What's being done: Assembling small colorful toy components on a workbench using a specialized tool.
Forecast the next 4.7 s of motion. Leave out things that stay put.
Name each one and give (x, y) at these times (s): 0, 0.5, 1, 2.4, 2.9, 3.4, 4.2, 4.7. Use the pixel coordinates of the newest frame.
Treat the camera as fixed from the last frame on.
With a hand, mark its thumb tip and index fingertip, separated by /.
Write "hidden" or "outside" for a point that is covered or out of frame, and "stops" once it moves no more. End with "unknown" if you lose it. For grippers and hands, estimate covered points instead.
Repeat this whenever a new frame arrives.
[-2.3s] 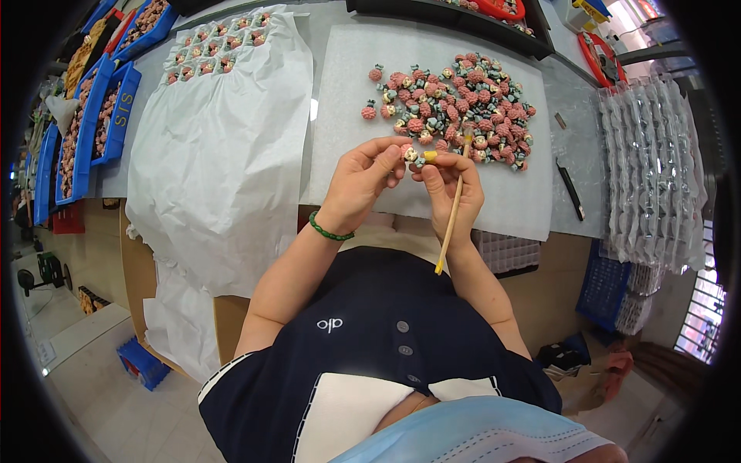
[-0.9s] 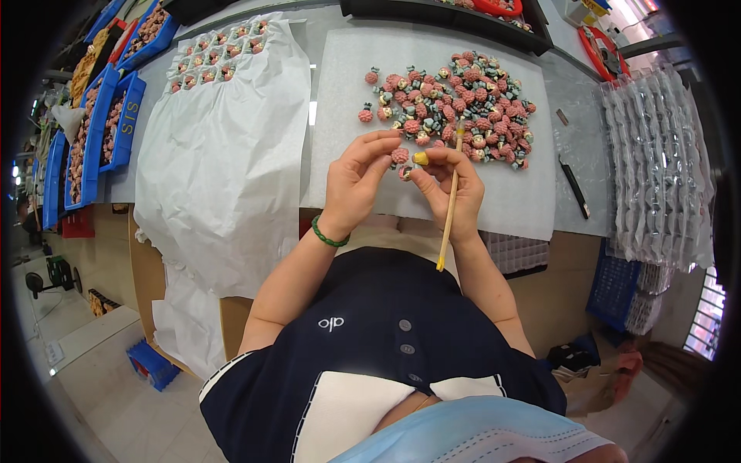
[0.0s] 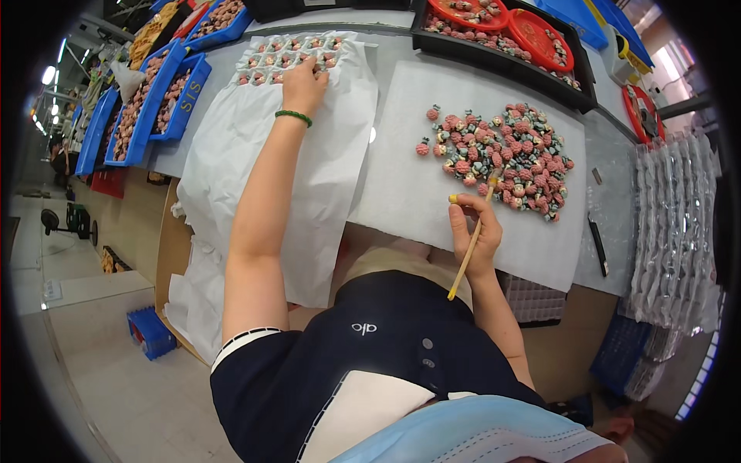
wooden stick tool with yellow ends: (474, 237) (479, 225) (477, 230) (480, 217) (486, 225) (489, 215) (526, 181) (504, 209)
pink and grey toy figurine: (423, 147) (423, 147) (423, 147) (458, 187) (448, 183) (447, 183) (449, 190) (442, 180)
left hand: (326, 72)/(316, 73) (352, 77)/(328, 56) (415, 119)/(421, 79) (455, 175)/(464, 166) (448, 173)/(459, 164) (439, 175)/(449, 166) (444, 182)/(453, 172) (433, 168)/(444, 162)
right hand: (455, 208)/(460, 198) (460, 199)/(466, 191) (459, 202)/(465, 196) (464, 191)/(476, 180) (473, 195)/(484, 184) (482, 184)/(487, 153) (487, 172)/(479, 177) (491, 169)/(495, 168)

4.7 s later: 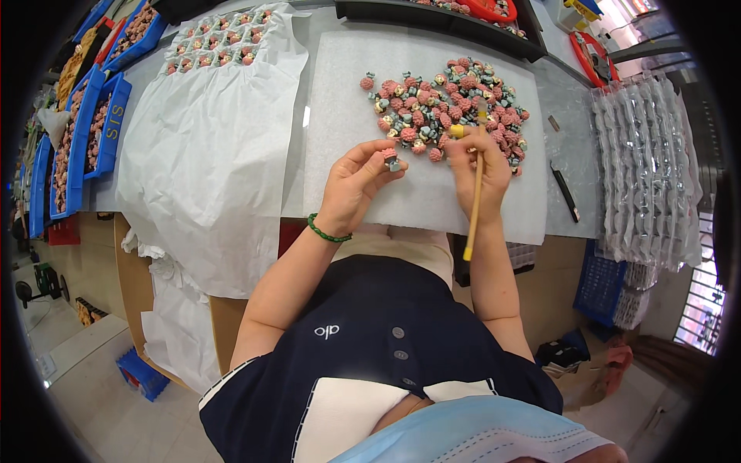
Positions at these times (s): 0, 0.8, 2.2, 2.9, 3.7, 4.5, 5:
wooden stick tool with yellow ends: (476, 191) (432, 211) (481, 215) (464, 226) (454, 212) (446, 238) (428, 211)
pink and grey toy figurine: (391, 160) (380, 182) (406, 168) (402, 166) (394, 164) (346, 174) hidden
pink and grey toy figurine: (435, 154) (394, 164) hidden (435, 159) (409, 179) hidden hidden
left hand: (380, 155)/(392, 144) (374, 163)/(392, 154) (400, 176)/(406, 155) (397, 175)/(400, 154) (395, 162)/(403, 144) (354, 189)/(357, 145) (149, 91)/(145, 86)
right hand: (452, 144)/(458, 143) (386, 179)/(405, 177) (450, 183)/(442, 170) (428, 188)/(425, 189) (419, 182)/(442, 172) (415, 197)/(425, 196) (394, 172)/(406, 172)

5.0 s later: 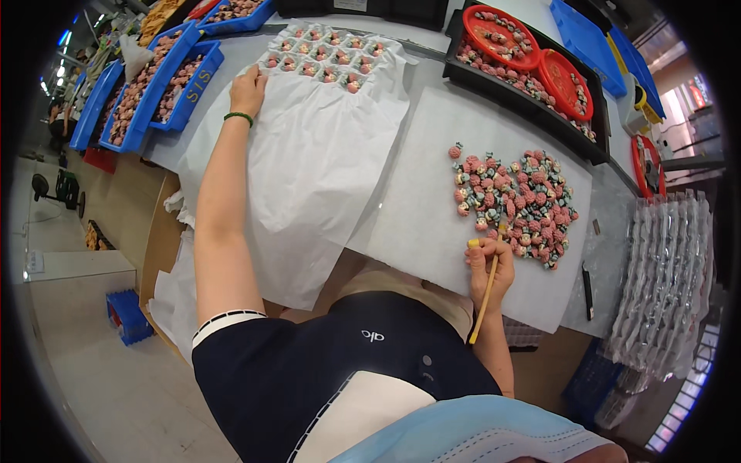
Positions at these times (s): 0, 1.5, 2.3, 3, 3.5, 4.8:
wooden stick tool with yellow ends: (489, 285) (518, 313) (498, 311) (520, 303) (547, 270) (498, 304)
pink and grey toy figurine: (455, 150) (470, 231) (471, 244) (459, 234) (466, 245) (447, 246)
pink and grey toy figurine: hidden hidden (518, 262) hidden hidden (482, 255)
left hand: (266, 78)/(262, 70) (500, 258)/(508, 252) (486, 263)/(494, 252) (471, 253)/(480, 242) (475, 258)/(485, 247) (475, 244)/(488, 245)
right hand: (474, 248)/(482, 251) (506, 282)/(523, 280) (492, 279)/(505, 285) (520, 268)/(521, 254) (516, 262)/(499, 264) (482, 268)/(501, 273)

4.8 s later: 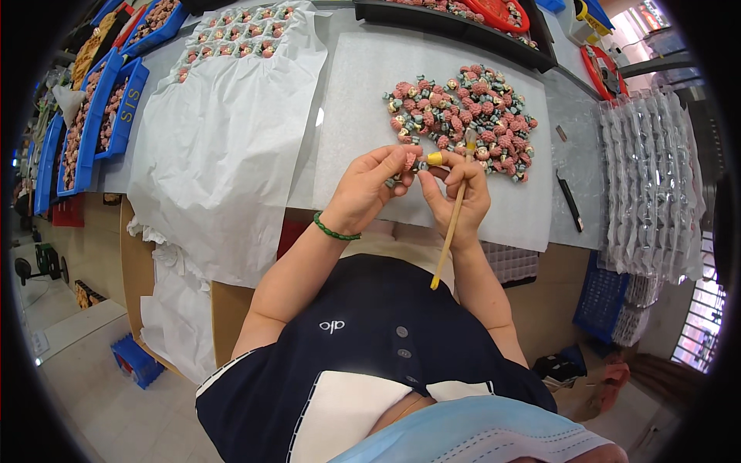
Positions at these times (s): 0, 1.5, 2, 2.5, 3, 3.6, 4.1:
wooden stick tool with yellow ends: (454, 216) (459, 222) (502, 170) (505, 151) (494, 133) (495, 140) (516, 206)
pink and grey toy figurine: (394, 179) (412, 167) (416, 176) (417, 174) (418, 173) (426, 175) (429, 176)
left hand: (400, 150)/(420, 151) (405, 160)/(420, 154) (405, 160)/(419, 161) (412, 166)/(420, 164) (412, 167)/(419, 165) (418, 176)/(427, 162) (419, 177)/(426, 163)
right hand: (420, 178)/(445, 177) (455, 183)/(452, 155) (446, 166)/(436, 174) (452, 152)/(439, 163) (436, 147)/(428, 157) (452, 146)/(443, 161) (472, 167)/(469, 162)

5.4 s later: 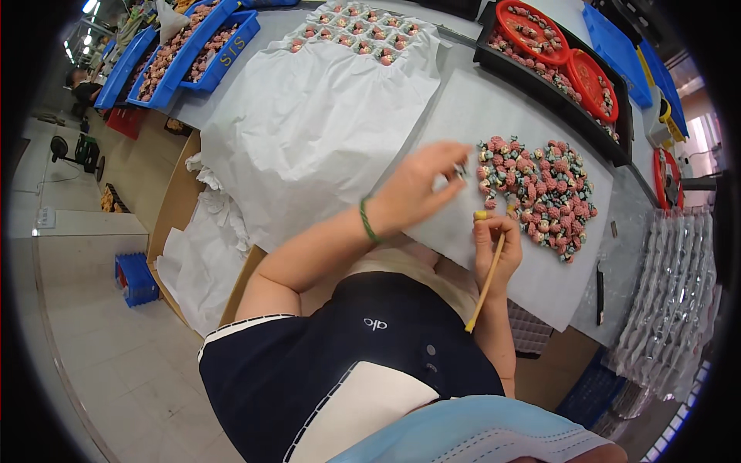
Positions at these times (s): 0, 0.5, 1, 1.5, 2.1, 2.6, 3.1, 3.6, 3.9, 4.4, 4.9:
wooden stick tool with yellow ends: (491, 271) (492, 252) (510, 252) (518, 274) (527, 264) (513, 254) (518, 259) (513, 211) (516, 233) (510, 243) (504, 261)
pink and grey toy figurine: (460, 171) (401, 110) (356, 72) (324, 48) stops
pink and grey toy figurine: (490, 203) (490, 203) (490, 203) (490, 203) (490, 203) (490, 203) (490, 203) (490, 203) (496, 199) (495, 202) (485, 218)
pink and grey toy figurine: hidden hidden (513, 149) (515, 176) (519, 212) (511, 210) (503, 202) (487, 196) hidden hidden hidden
left hand: (459, 184)/(470, 150) (320, 45)/(316, 31) (364, 46)/(343, 31) (512, 168)/(518, 159) (514, 211)/(520, 203) (504, 202)/(511, 196) (496, 196)/(505, 190) (484, 179)/(497, 180) (492, 186)/(499, 185) (493, 194)/(500, 194) (500, 222)/(509, 204)
right hand: (481, 223)/(490, 223) (476, 211)/(484, 212) (496, 215)/(504, 213) (510, 233)/(518, 235) (527, 224)/(534, 220) (505, 217)/(521, 219) (522, 223)/(532, 216) (513, 197)/(526, 195) (512, 206)/(527, 208) (508, 208)/(520, 213) (507, 228)/(519, 237)

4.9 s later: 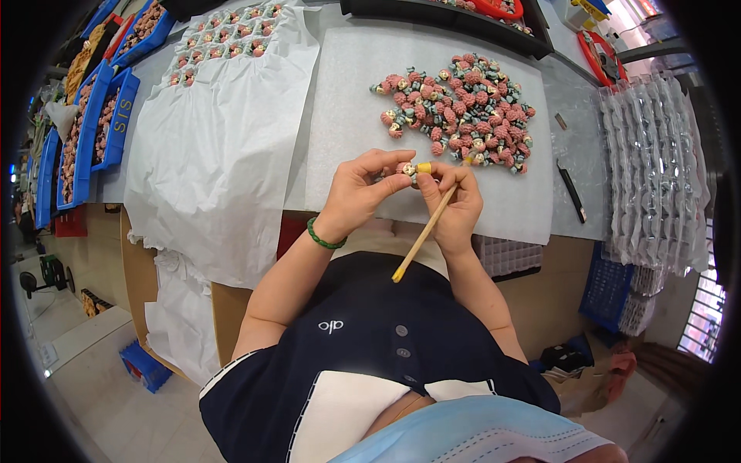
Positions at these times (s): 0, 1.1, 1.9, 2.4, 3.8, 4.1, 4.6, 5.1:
wooden stick tool with yellow ends: (432, 220) (436, 223) (404, 239) (416, 217) (445, 230) (432, 227) (436, 222) (443, 218)
pink and grey toy figurine: (409, 171) (411, 179) hidden hidden hidden hidden (421, 147) hidden
pink and grey toy figurine: hidden (390, 160) (227, 85) hidden (214, 75) stops
pink and grey toy figurine: (381, 87) (381, 87) (381, 87) (381, 87) (413, 167) (403, 166) hidden hidden
pink and grey toy figurine: (389, 117) (389, 117) (389, 117) (389, 117) (389, 117) (389, 117) (390, 116) (422, 159)
left hand: (407, 176)/(412, 151) (396, 166)/(402, 137) (237, 84)/(231, 72) (218, 60)/(195, 65) (417, 176)/(426, 158) (399, 164)/(408, 150) (394, 125)/(385, 109) (421, 157)/(430, 149)
right hand: (420, 180)/(440, 185) (419, 191)/(445, 195) (388, 198)/(409, 206) (403, 177)/(420, 186) (428, 193)/(454, 201) (415, 193)/(444, 197) (424, 181)/(445, 188) (435, 176)/(452, 182)

